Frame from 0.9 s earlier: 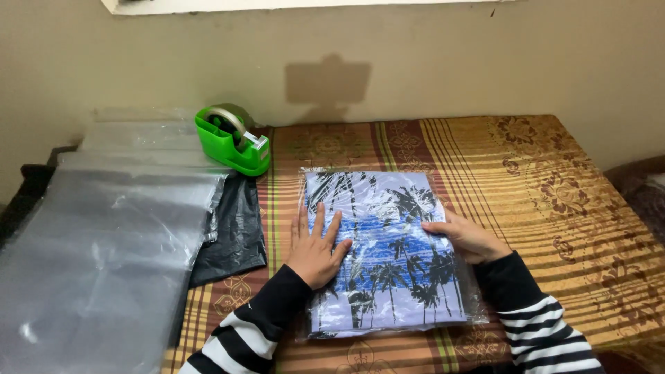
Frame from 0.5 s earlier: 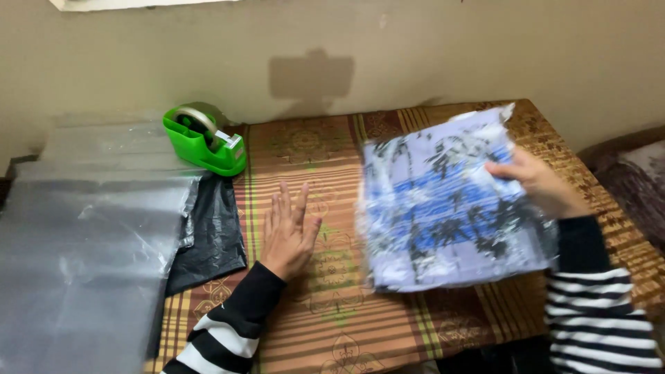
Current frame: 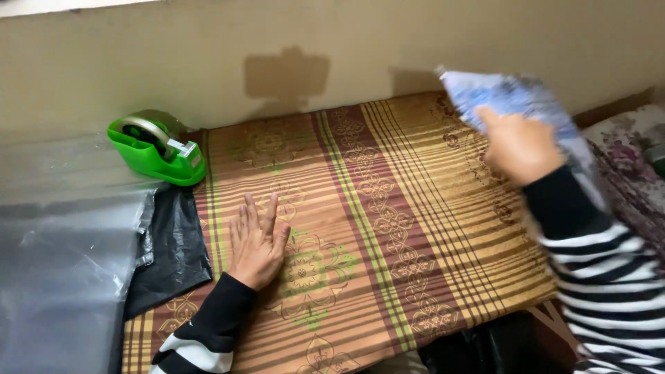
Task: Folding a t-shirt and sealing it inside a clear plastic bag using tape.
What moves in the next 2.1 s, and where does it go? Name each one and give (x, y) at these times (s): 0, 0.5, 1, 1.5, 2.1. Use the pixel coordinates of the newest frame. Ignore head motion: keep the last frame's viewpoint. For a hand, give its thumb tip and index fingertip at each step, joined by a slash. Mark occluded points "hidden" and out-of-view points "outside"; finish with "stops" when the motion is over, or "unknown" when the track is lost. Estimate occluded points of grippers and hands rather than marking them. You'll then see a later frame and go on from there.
bagged blue palm-print t-shirt: (540, 130) (487, 195) (485, 200) (510, 188) (513, 181)
right hand: (488, 153)/(476, 109) (466, 165)/(479, 156) (527, 167)/(538, 171) (564, 153)/(572, 156) (468, 156)/(493, 140)

